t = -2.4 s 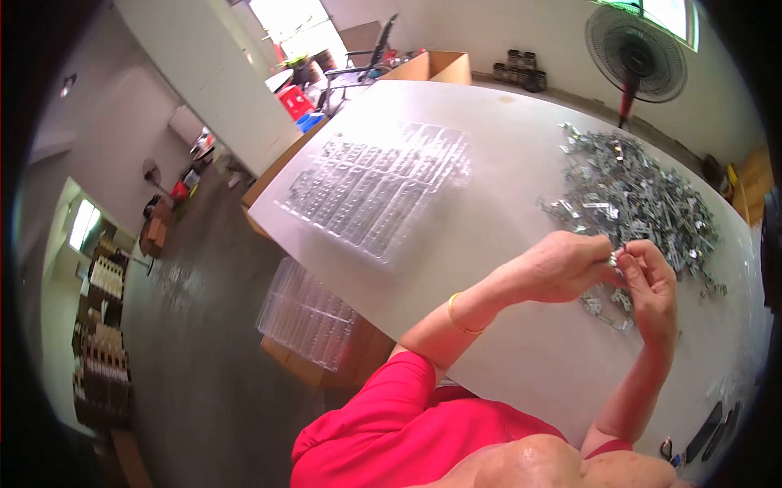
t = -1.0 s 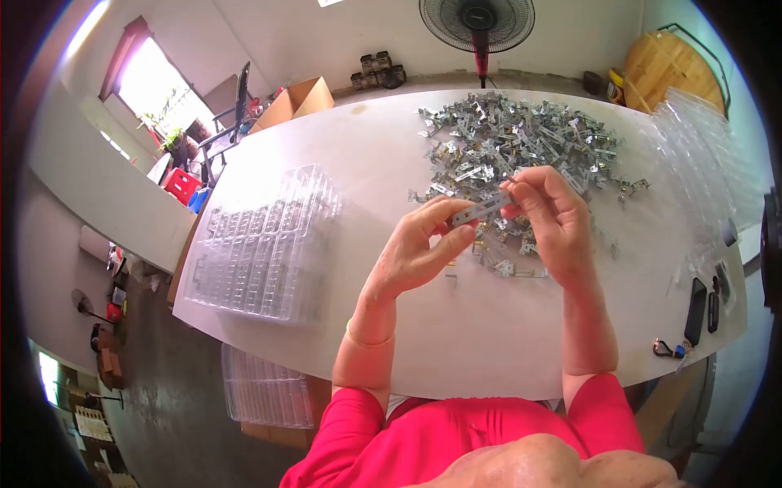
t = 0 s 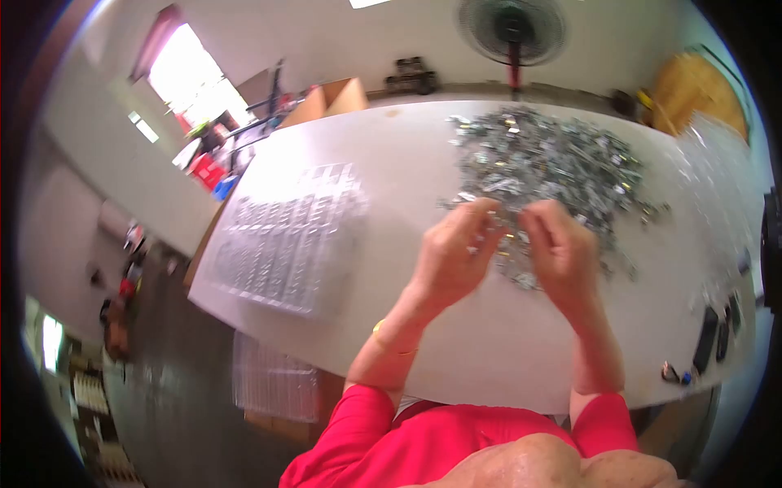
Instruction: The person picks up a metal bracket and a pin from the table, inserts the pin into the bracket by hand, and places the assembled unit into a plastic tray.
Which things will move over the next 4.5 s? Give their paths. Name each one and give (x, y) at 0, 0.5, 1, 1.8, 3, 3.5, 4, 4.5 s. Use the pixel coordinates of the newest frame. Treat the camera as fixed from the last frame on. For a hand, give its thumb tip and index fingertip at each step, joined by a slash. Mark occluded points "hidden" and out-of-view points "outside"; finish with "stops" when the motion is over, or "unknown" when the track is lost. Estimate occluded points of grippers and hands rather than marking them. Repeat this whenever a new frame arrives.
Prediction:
silver metal bracket: (495, 222) (443, 235) (417, 273) hidden hidden hidden hidden hidden
thin metal pin: hidden hidden (401, 378) (407, 371) hidden (402, 387) (412, 391) (494, 242)
left hand: (497, 231)/(493, 205) (438, 243)/(434, 243) (415, 285)/(407, 288) (230, 264)/(229, 266) (224, 259)/(221, 259) (440, 283)/(431, 276) (474, 257)/(460, 266) (473, 249)/(478, 254)
right hand: (530, 216)/(532, 217) (481, 259)/(481, 260) (412, 380)/(410, 377) (415, 370)/(415, 369) (418, 371)/(417, 370) (416, 387)/(416, 383) (420, 391)/(421, 388) (499, 253)/(497, 252)

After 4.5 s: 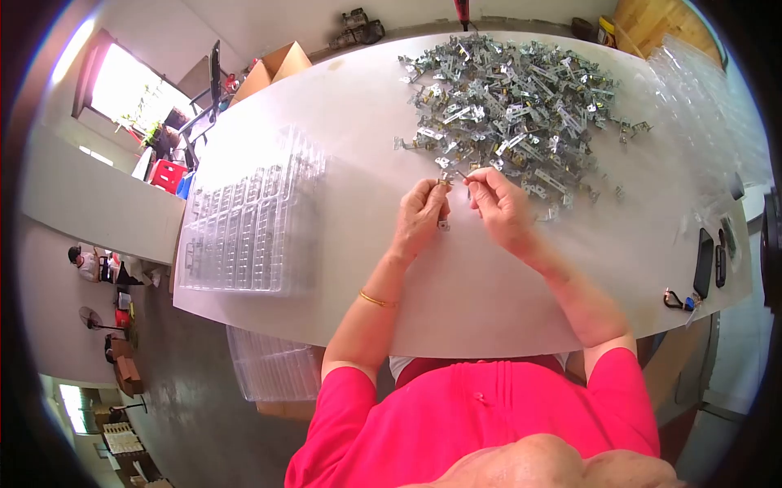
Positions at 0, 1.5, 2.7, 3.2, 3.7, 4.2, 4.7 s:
silver metal bracket with brass fittings: (444, 195) (462, 202) (451, 196) (466, 212) (467, 216) (460, 213) (450, 202)
thin metal pin: (462, 176) hidden (473, 196) (473, 199) hidden hidden hidden
left hand: (440, 186)/(446, 191) (459, 204)/(460, 208) (446, 200)/(443, 203) (459, 213)/(459, 212) (466, 217)/(466, 226) (445, 201)/(461, 203) (431, 188)/(450, 186)
right hand: (469, 187)/(466, 186) (488, 189)/(489, 188) (479, 201)/(477, 197) (484, 203)/(472, 205) (491, 201)/(491, 202) (488, 201)/(485, 201) (484, 195)/(481, 197)

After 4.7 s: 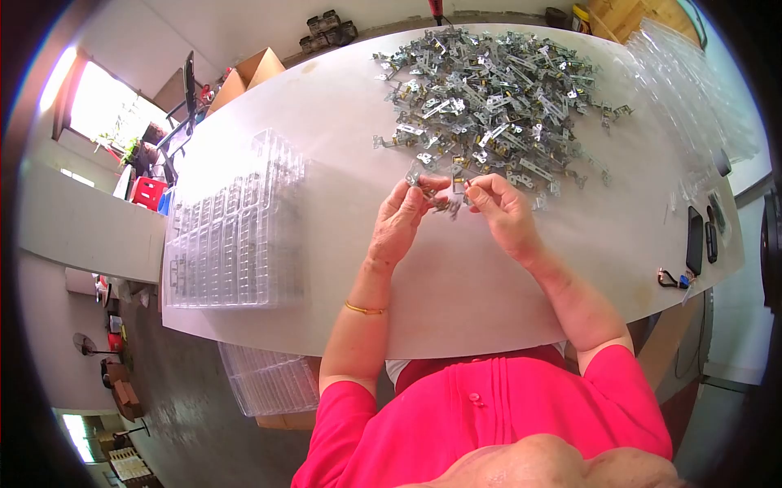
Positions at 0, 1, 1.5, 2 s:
silver metal bracket with brass fittings: (436, 198) (452, 200) (461, 211) (435, 204)
left hand: (415, 185)/(435, 181) (444, 203)/(445, 212) (458, 216)/(454, 220) (428, 191)/(440, 208)
right hand: (471, 188)/(468, 190) (463, 208)/(464, 190) (472, 194)/(473, 194) (465, 200)/(465, 203)

